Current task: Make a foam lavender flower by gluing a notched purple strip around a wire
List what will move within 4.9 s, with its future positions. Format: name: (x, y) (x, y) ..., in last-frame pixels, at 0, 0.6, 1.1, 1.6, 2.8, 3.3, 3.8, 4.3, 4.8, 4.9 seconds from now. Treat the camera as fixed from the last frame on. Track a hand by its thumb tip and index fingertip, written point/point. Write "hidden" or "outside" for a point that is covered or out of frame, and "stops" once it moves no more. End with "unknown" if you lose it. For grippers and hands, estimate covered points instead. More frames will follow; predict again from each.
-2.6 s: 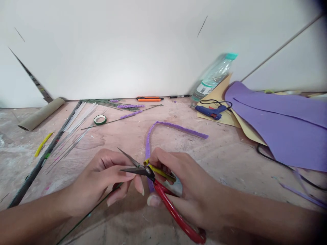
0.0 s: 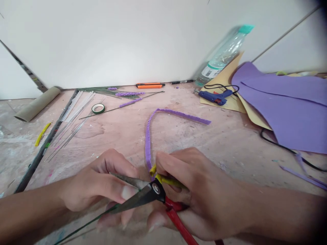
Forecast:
scissors with red and yellow handles: (157, 190) (158, 189) (160, 183) (160, 170) (158, 184) (157, 192) (160, 199) (163, 192) (165, 148) (166, 154)
green floral wire: (101, 216) (101, 216) (106, 210) (109, 200) (117, 211) (109, 215) (102, 216) (101, 216) (112, 199) (112, 198)
left hand: (135, 192)/(127, 227) (133, 188)/(121, 226) (139, 180)/(123, 212) (139, 168)/(138, 195) (140, 185)/(132, 217) (135, 186)/(121, 226) (137, 195)/(117, 216) (141, 191)/(117, 217) (137, 165)/(132, 194) (139, 164)/(132, 188)
right hand: (149, 210)/(168, 188) (154, 204)/(176, 187) (160, 198)/(177, 182) (157, 183)/(178, 175) (148, 223)/(171, 189) (153, 220)/(165, 192) (150, 220)/(165, 194) (168, 197)/(173, 189) (151, 174)/(183, 157) (152, 179)/(178, 160)

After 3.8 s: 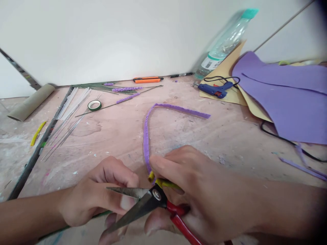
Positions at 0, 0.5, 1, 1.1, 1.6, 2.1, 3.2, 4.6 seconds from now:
scissors with red and yellow handles: (157, 196) (161, 189) (163, 144) (164, 150) (153, 160) (153, 165) (164, 114) (158, 118)
green floral wire: (97, 216) (94, 217) (107, 198) (106, 198) (109, 205) (109, 204) (107, 194) (72, 224)
left hand: (133, 194)/(113, 215) (137, 190)/(113, 217) (133, 162)/(128, 192) (134, 161)/(129, 187) (134, 167)/(135, 190) (137, 173)/(135, 193) (137, 150)/(134, 174) (155, 187)/(144, 210)
right hand: (148, 217)/(163, 191) (166, 193)/(172, 185) (148, 171)/(182, 153) (149, 176)/(176, 155) (147, 163)/(157, 148) (148, 172)/(161, 157) (169, 121)/(173, 118) (159, 180)/(164, 189)

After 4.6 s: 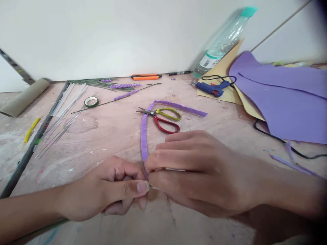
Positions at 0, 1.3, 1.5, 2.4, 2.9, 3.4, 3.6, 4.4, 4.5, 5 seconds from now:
scissors with red and yellow handles: (156, 114) (156, 114) (155, 113) (153, 148) (150, 163) (151, 165) (150, 167) (152, 177) (152, 178) (151, 182)
green floral wire: (66, 220) (103, 194) (103, 190) (94, 197) (133, 174) (136, 174) (137, 176) (86, 213) stops
left hand: (151, 183)/(140, 205) (142, 157)/(135, 178) (139, 159)/(133, 177) (131, 161)/(133, 173) (134, 174)/(146, 182) (130, 177)/(144, 183) (134, 178)/(144, 193) (135, 199)/(116, 207) (134, 211)/(122, 203) (137, 205)/(123, 207)
right hand: (156, 176)/(161, 185) (161, 124)/(165, 123) (161, 123)/(163, 120) (152, 178)/(161, 150) (146, 195)/(156, 163) (148, 204)/(155, 164) (151, 211)/(151, 169) (149, 204)/(159, 170) (151, 210)/(158, 172) (152, 199)/(159, 176)

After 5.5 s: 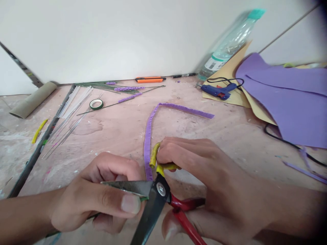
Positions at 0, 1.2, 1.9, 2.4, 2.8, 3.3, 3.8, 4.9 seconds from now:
scissors with red and yellow handles: (161, 190) (162, 189) (162, 185) (162, 190) (161, 189) (161, 189) (160, 182) (160, 182)
green floral wire: (94, 216) (94, 215) (97, 214) (96, 214) (96, 214) (96, 214) (143, 186) hidden
left hand: (147, 207)/(128, 206) (141, 198)/(129, 207) (142, 198)/(134, 207) (145, 204)/(135, 209) (144, 202)/(132, 213) (141, 201)/(135, 215) (139, 188)/(139, 220) (134, 187)/(131, 215)
right hand: (167, 210)/(179, 190) (158, 215)/(170, 190) (157, 214)/(166, 182) (160, 210)/(167, 186) (157, 210)/(165, 185) (156, 208)/(166, 184) (161, 199)/(163, 185) (164, 200)/(173, 184)

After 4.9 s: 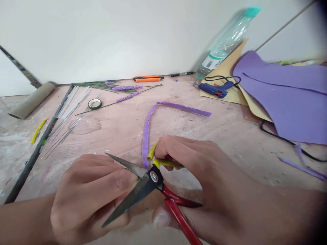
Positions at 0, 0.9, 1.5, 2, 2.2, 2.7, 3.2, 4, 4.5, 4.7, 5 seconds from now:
scissors with red and yellow handles: (155, 178) (160, 149) (164, 114) stops
green floral wire: hidden hidden (143, 162) (126, 141) (117, 163) (118, 177) (125, 166) (108, 187) (146, 140) (152, 137) (149, 137)
left hand: (131, 184)/(127, 210) (131, 163)/(139, 174) (144, 165)/(145, 186) (134, 143)/(136, 166) (141, 165)/(139, 177) (151, 183)/(134, 192) (142, 165)/(143, 179) (141, 163)/(131, 178) (128, 161)/(122, 177) (123, 162)/(119, 177) (117, 154)/(114, 170)
right hand: (161, 196)/(169, 180) (157, 163)/(173, 147) (170, 121)/(174, 125) (155, 221)/(159, 220) (151, 229)/(158, 223) (147, 224)/(154, 224) (157, 181)/(157, 183) (145, 156)/(152, 163) (187, 109)/(193, 117) (193, 110)/(199, 117) (188, 112)/(196, 119)

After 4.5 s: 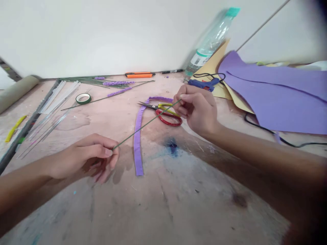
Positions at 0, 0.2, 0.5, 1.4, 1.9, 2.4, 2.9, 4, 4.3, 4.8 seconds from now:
green floral wire: (137, 131) (143, 127) (140, 129) (135, 114) (130, 116) (133, 113) (133, 114) (133, 115) (133, 118) (132, 115)
left hand: (118, 154)/(111, 171) (112, 154)/(108, 171) (105, 147)/(102, 164) (95, 120)/(92, 134) (89, 117)/(78, 133) (92, 114)/(84, 132) (93, 116)/(87, 132) (92, 114)/(83, 132) (92, 117)/(84, 133) (89, 113)/(79, 132)
right hand: (177, 98)/(184, 106) (184, 100)/(190, 107) (179, 103)/(187, 110) (178, 104)/(185, 119) (175, 110)/(176, 112) (176, 108)/(179, 116) (176, 107)/(183, 120) (176, 107)/(180, 121) (174, 108)/(184, 126) (175, 110)/(175, 112)

